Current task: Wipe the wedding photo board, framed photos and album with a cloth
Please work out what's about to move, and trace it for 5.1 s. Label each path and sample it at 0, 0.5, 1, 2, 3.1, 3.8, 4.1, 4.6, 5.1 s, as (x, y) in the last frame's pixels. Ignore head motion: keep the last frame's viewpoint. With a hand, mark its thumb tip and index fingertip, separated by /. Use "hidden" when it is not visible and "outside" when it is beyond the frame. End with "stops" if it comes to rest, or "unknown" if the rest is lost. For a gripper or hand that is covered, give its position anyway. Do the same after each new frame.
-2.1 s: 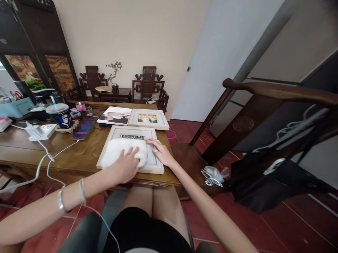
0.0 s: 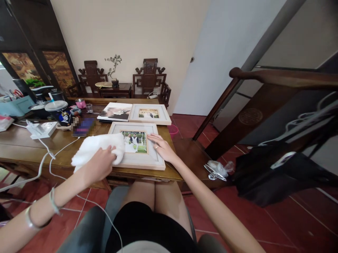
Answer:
white folded cloth: (99, 150) (134, 154) (108, 139) (112, 133) (123, 125) (131, 138) (138, 131) (137, 152) (136, 146)
left hand: (107, 160)/(112, 162) (143, 170)/(149, 165) (114, 147)/(118, 145) (119, 144)/(121, 142) (129, 136)/(133, 132) (139, 150)/(142, 146) (145, 143)/(150, 138) (145, 169)/(149, 165) (145, 162)/(148, 159)
right hand: (155, 146)/(145, 138) (155, 146)/(145, 139) (155, 147)/(145, 139) (156, 147)/(146, 138) (154, 146)/(146, 138) (155, 148)/(147, 134) (156, 147)/(152, 129) (153, 140)/(148, 133) (155, 144)/(149, 132)

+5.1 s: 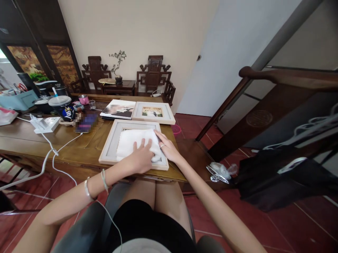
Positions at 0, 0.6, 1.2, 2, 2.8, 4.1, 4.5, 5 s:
white folded cloth: (138, 144) (115, 129) (137, 124) (104, 150) (103, 148) (112, 126) (110, 130) (110, 138)
left hand: (147, 161)/(150, 158) (122, 139)/(124, 137) (139, 133)/(145, 133) (112, 161)/(117, 159) (108, 161)/(111, 162) (126, 133)/(123, 131) (125, 138)/(123, 139) (127, 144)/(123, 145)

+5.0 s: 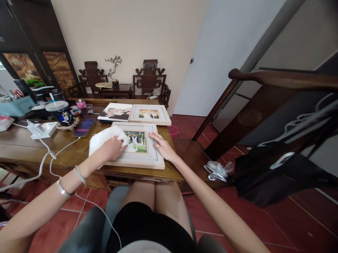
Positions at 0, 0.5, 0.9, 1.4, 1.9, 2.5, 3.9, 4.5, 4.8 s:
white folded cloth: (108, 141) (112, 144) (115, 147) (118, 138) (126, 139) (126, 148) (104, 146) (141, 123) (145, 123)

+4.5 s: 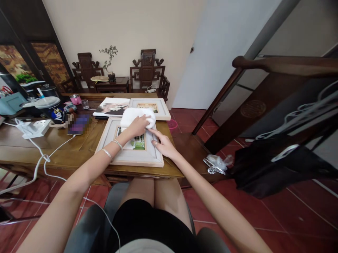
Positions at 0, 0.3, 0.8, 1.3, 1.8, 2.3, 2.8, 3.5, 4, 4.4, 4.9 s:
white folded cloth: (138, 118) (142, 118) (124, 117) (93, 144) (104, 127) (121, 156) (130, 153) (106, 110) (100, 145) (101, 140) (103, 138)
left hand: (142, 127)/(146, 128) (144, 127)/(148, 129) (124, 125)/(129, 128) (100, 156)/(105, 160) (109, 139)/(115, 138) (130, 172)/(137, 169) (139, 170)/(144, 166) (102, 129)/(107, 128) (103, 161)/(107, 161) (109, 152)/(113, 150) (115, 149)/(116, 148)

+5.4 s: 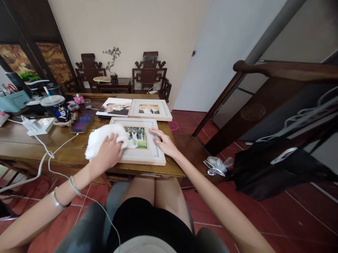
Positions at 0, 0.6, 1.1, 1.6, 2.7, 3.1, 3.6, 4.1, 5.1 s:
white folded cloth: (107, 141) (109, 139) (117, 122) (122, 152) (131, 141) (138, 128) (130, 146) (141, 148) (140, 119)
left hand: (122, 148)/(120, 145) (123, 148)/(122, 148) (129, 131)/(129, 128) (139, 162)/(137, 162) (145, 151)/(143, 148) (145, 141)/(149, 138) (136, 160)/(139, 163) (151, 164)/(155, 161) (143, 129)/(148, 130)
right hand: (155, 140)/(148, 130) (155, 140)/(147, 132) (154, 140)/(147, 132) (155, 140)/(147, 132) (155, 140)/(148, 129) (156, 134)/(152, 125) (153, 135)/(147, 132) (156, 140)/(148, 131) (156, 143)/(145, 137)

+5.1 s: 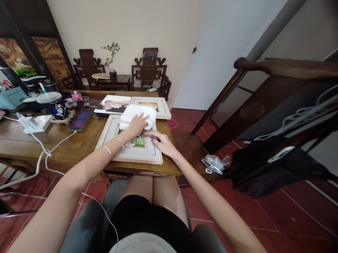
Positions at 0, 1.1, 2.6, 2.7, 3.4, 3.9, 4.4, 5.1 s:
white folded cloth: (138, 117) (106, 116) (109, 121) (106, 129) (109, 123) (99, 143) (106, 119) (115, 147)
left hand: (142, 127)/(146, 128) (106, 120)/(112, 120) (115, 132)/(116, 133) (112, 140)/(114, 141) (119, 129)/(119, 132) (110, 152)/(110, 157) (115, 128)/(115, 126) (126, 161)/(130, 157)

